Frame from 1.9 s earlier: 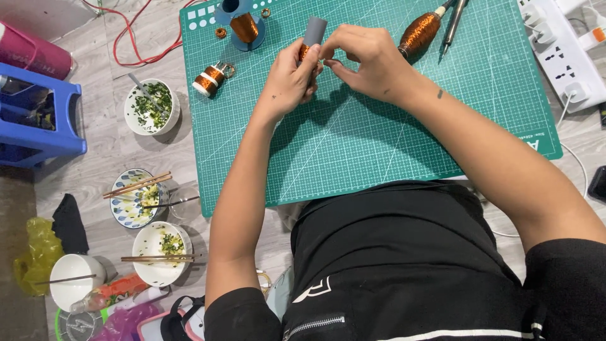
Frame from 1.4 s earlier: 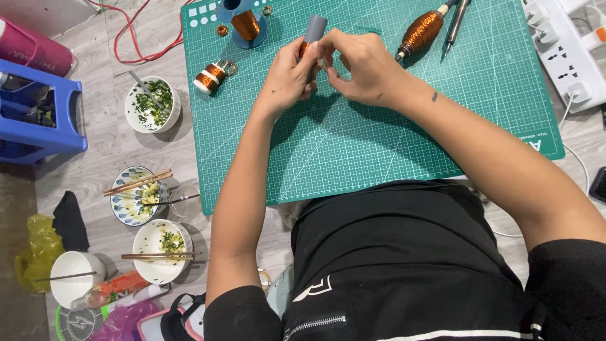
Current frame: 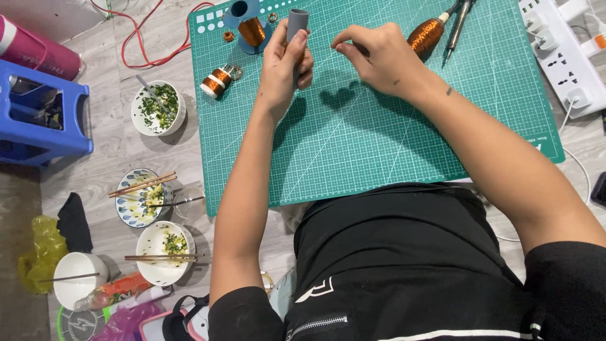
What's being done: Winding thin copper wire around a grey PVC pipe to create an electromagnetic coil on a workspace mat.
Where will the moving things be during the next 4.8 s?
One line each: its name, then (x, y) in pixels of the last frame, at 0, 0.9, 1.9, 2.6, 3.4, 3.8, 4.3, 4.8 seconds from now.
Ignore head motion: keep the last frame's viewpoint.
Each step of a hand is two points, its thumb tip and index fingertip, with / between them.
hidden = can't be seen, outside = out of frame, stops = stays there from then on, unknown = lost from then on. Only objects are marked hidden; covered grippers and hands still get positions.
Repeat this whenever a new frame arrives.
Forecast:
grey PVC pipe with copper wire coil: (296, 43) (319, 76) (317, 58) (335, 92) (330, 92) (324, 79) (316, 69) (339, 97)
left hand: (306, 35)/(306, 39) (312, 75)/(318, 69) (329, 75)/(320, 61) (333, 96)/(324, 97) (337, 101)/(332, 106) (327, 88)/(320, 87) (326, 79)/(309, 89) (347, 103)/(330, 114)
right hand: (338, 46)/(335, 46) (345, 54)/(338, 50) (339, 69)/(343, 68) (341, 63)/(347, 63) (341, 62)/(344, 60) (336, 77)/(338, 79) (339, 71)/(349, 72) (339, 58)/(345, 58)

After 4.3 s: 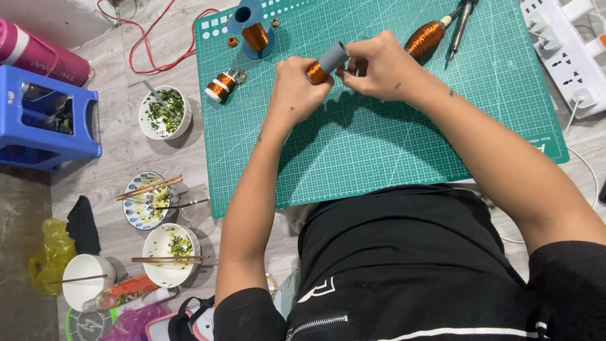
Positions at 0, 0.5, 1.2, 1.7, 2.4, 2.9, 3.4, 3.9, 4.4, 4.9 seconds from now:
grey PVC pipe with copper wire coil: (317, 72) (340, 99) (315, 53) (322, 86) (311, 61) (251, 30) (216, 32) (216, 30) (215, 38) (215, 39)
left hand: (327, 82)/(310, 91) (348, 104)/(331, 116) (328, 53)/(325, 71) (336, 91)/(338, 104) (324, 64)/(325, 67) (253, 28)/(270, 31) (196, 25)/(227, 29) (198, 21)/(225, 27) (198, 29)/(232, 41) (204, 27)/(231, 41)
right hand: (340, 74)/(349, 74) (340, 61)/(346, 61) (341, 66)/(344, 68) (349, 74)/(340, 72) (332, 79)/(331, 74) unknown

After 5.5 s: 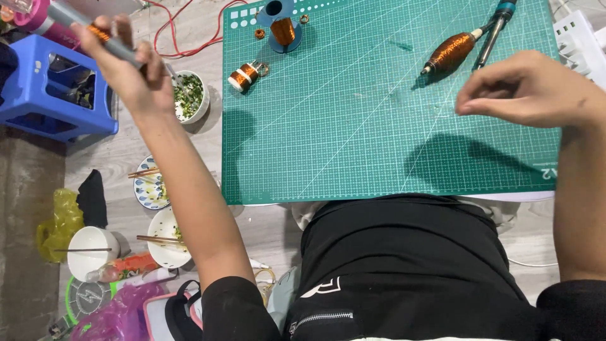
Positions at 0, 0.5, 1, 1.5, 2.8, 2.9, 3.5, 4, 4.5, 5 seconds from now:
grey PVC pipe with copper wire coil: (99, 35) (125, 27) (258, 14) (305, 7) (234, 14) (244, 15) (293, 31) (327, 42) (320, 42) (300, 33)
left hand: (82, 34)/(103, 23) (97, 27)/(136, 20) outside/(272, 17) outside/(315, 6) (221, 2)/(244, 12) outside/(254, 15) (300, 20)/(308, 39) (343, 38)/(342, 54) (334, 34)/(340, 47) (302, 22)/(317, 32)
right hand: (464, 112)/(460, 116) (475, 127)/(474, 127) (452, 101)/(438, 76) (341, 90)/(348, 54) (381, 45)/(374, 48) (383, 46)/(373, 49) (374, 69)/(370, 20) (342, 109)/(351, 80) (354, 102)/(356, 75) (379, 54)/(376, 47)

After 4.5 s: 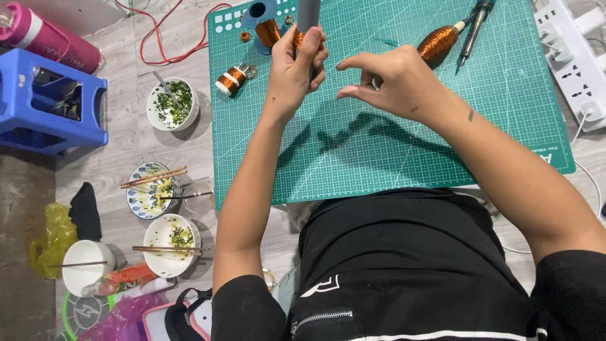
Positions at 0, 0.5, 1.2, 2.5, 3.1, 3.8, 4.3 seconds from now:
grey PVC pipe with copper wire coil: (303, 40) (282, 32) (317, 49) (351, 71) (366, 72) (358, 69) (357, 67)
left hand: (316, 31)/(323, 44) (283, 21)/(300, 30) (325, 44)/(331, 55) (352, 75)/(354, 58) (352, 86)/(353, 56) (346, 81)/(347, 60) (348, 82)/(343, 55)
right hand: (341, 99)/(341, 71) (363, 49)/(360, 43) (356, 55)/(359, 15) (365, 47)/(372, 47) (372, 53)/(359, 52) (368, 58)/(363, 55) (363, 49)/(361, 55)

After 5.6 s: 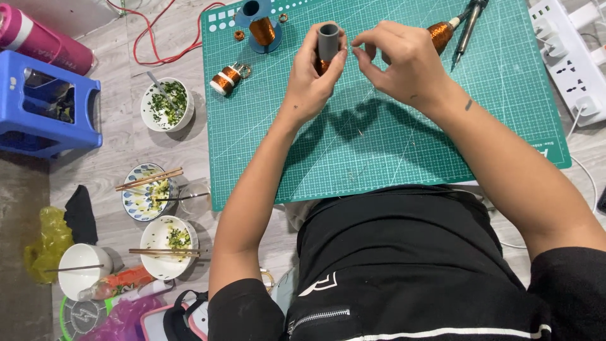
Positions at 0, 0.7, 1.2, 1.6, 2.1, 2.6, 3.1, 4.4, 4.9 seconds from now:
grey PVC pipe with copper wire coil: (326, 59) (320, 59) (322, 63) (323, 62) (316, 62) (315, 63) (310, 60) (341, 95) (336, 64)
left hand: (346, 51)/(346, 38) (341, 49)/(334, 39) (347, 53)/(337, 44) (348, 52)/(339, 45) (340, 51)/(329, 38) (346, 50)/(330, 43) (331, 50)/(322, 36) (333, 97)/(339, 83) (330, 64)/(331, 57)
right hand: (355, 47)/(356, 46) (355, 54)/(356, 53) (354, 56)/(356, 55) (354, 62)/(356, 59) (363, 53)/(362, 52) (363, 51)/(365, 48) (369, 36)/(373, 35) (356, 63)/(362, 58) (349, 75)/(354, 72)

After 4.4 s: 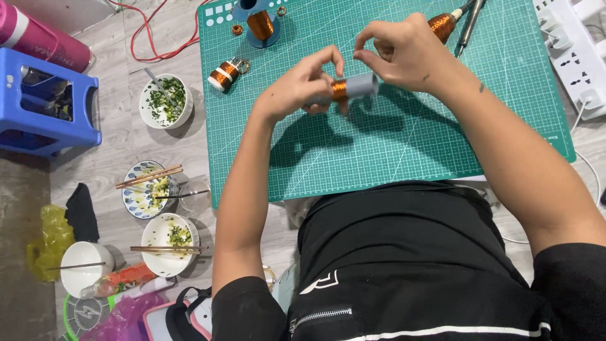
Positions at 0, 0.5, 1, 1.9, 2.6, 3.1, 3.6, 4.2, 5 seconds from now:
grey PVC pipe with copper wire coil: (340, 90) (335, 58) (336, 85) (326, 71) (324, 53) (339, 98) (325, 57) (338, 89) (304, 33)
left hand: (332, 93)/(338, 78) (328, 58)/(330, 51) (329, 87)/(329, 66) (313, 77)/(323, 61) (316, 56)/(312, 43) (335, 94)/(338, 85) (318, 58)/(317, 47) (337, 84)/(347, 82) (319, 28)/(318, 45)
right hand: (355, 57)/(362, 52) (348, 69)/(353, 66) (349, 62)/(354, 59) (352, 65)/(352, 60) (350, 65)/(353, 66) (348, 63)/(351, 63) (346, 66)/(353, 73) (342, 73)/(348, 67) (360, 33)/(347, 35)

